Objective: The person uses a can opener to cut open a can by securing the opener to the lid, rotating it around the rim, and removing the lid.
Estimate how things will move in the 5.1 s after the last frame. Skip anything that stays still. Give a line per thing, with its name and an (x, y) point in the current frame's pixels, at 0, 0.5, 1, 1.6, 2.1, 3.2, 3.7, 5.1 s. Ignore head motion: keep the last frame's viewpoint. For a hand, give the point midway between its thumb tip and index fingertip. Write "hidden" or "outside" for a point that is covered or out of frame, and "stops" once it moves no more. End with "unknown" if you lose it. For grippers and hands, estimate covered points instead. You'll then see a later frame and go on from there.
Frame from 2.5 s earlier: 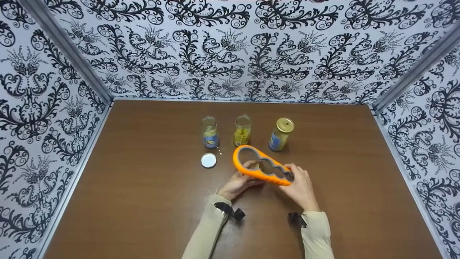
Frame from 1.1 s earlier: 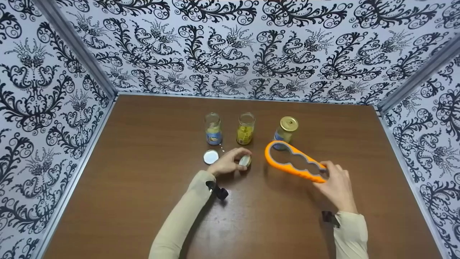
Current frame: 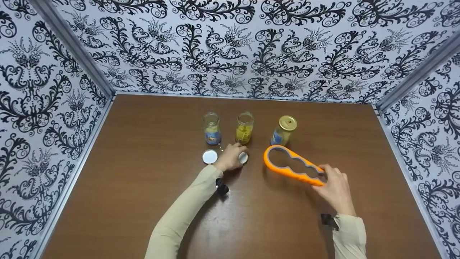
orange and gray jar opener: (295, 165) (297, 168) (300, 170) (313, 168) (320, 169) (319, 171) (323, 170) (287, 152)
glass jar with blue label: (282, 134) (282, 134) (282, 134) (282, 134) (282, 134) (283, 132) (280, 135) (274, 159)
gold lid with white underside: (287, 123) (287, 123) (287, 123) (287, 123) (287, 123) (288, 123) (284, 127) (282, 151)
left hand: (246, 162) (246, 161) (247, 162) (263, 155) (275, 144) (287, 138) (284, 141) (277, 162)
right hand: (317, 180) (319, 182) (321, 185) (334, 186) (341, 188) (339, 190) (341, 190) (312, 167)

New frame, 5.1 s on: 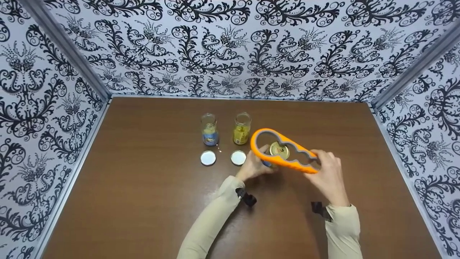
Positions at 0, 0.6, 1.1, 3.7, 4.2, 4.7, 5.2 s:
orange and gray jar opener: (285, 152) (278, 153) (277, 155) (292, 170) (306, 164) (315, 163) (321, 163)
glass jar with blue label: (272, 159) (273, 162) (272, 164) hidden (265, 162) (267, 153) (273, 144)
gold lid with white underside: (280, 150) (280, 154) (279, 156) (293, 168) (306, 165) (315, 164) (320, 162)
right hand: (310, 165) (303, 165) (306, 170) (315, 172) (327, 179) (333, 183) (336, 184)

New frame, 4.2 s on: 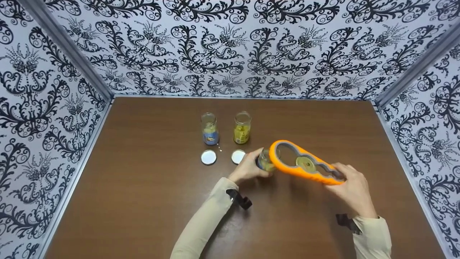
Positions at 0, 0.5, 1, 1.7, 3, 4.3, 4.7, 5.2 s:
orange and gray jar opener: (306, 163) (316, 162) (321, 162) (322, 163) (323, 166) (317, 167) (309, 168) (290, 171)
glass jar with blue label: (265, 161) (267, 152) (273, 143) (275, 136) (281, 129) stops
gold lid with white underside: (305, 165) (315, 163) (320, 161) (322, 162) (323, 164) (317, 165) (309, 169) (290, 171)
left hand: (272, 167) (271, 158) (276, 150) (278, 144) (284, 135) (272, 151) (268, 160) (266, 166)
right hand: (328, 179) (334, 182) (337, 183) (339, 185) (338, 188) (332, 189) (326, 187) (309, 187)

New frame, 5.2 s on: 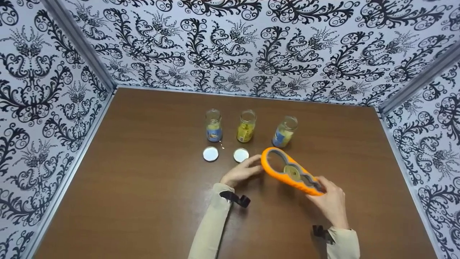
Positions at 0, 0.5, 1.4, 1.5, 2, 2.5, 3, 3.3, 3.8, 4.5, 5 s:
orange and gray jar opener: (292, 172) (281, 171) (276, 166) (276, 166) (275, 165) (279, 166) (297, 162) (304, 160) (314, 161) (325, 166) (327, 167)
gold lid with white underside: (292, 173) (281, 172) (276, 167) (276, 166) (275, 166) (277, 167) (269, 165) (272, 163) (276, 162) (284, 157) hidden
left hand: (269, 166) (273, 166) (271, 161) (271, 161) (271, 160) (275, 162) (270, 158) (274, 158) (283, 160) (289, 160) (289, 164)
right hand: (311, 189) (300, 186) (295, 179) (295, 178) (295, 178) (303, 179) (319, 178) (326, 178) (335, 182) (344, 188) (346, 189)

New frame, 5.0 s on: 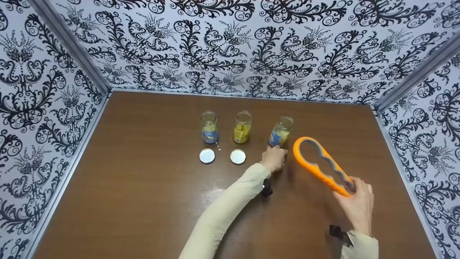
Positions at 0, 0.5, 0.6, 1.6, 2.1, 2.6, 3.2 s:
orange and gray jar opener: (323, 166) (327, 167) (326, 167) (327, 172) (315, 178) (295, 184) (276, 188)
left hand: (286, 164) (288, 163) (288, 162) (279, 163) (264, 157) (239, 160) (214, 164)
right hand: (343, 188) (346, 189) (346, 189) (346, 194) (336, 197) (317, 197) (301, 197)

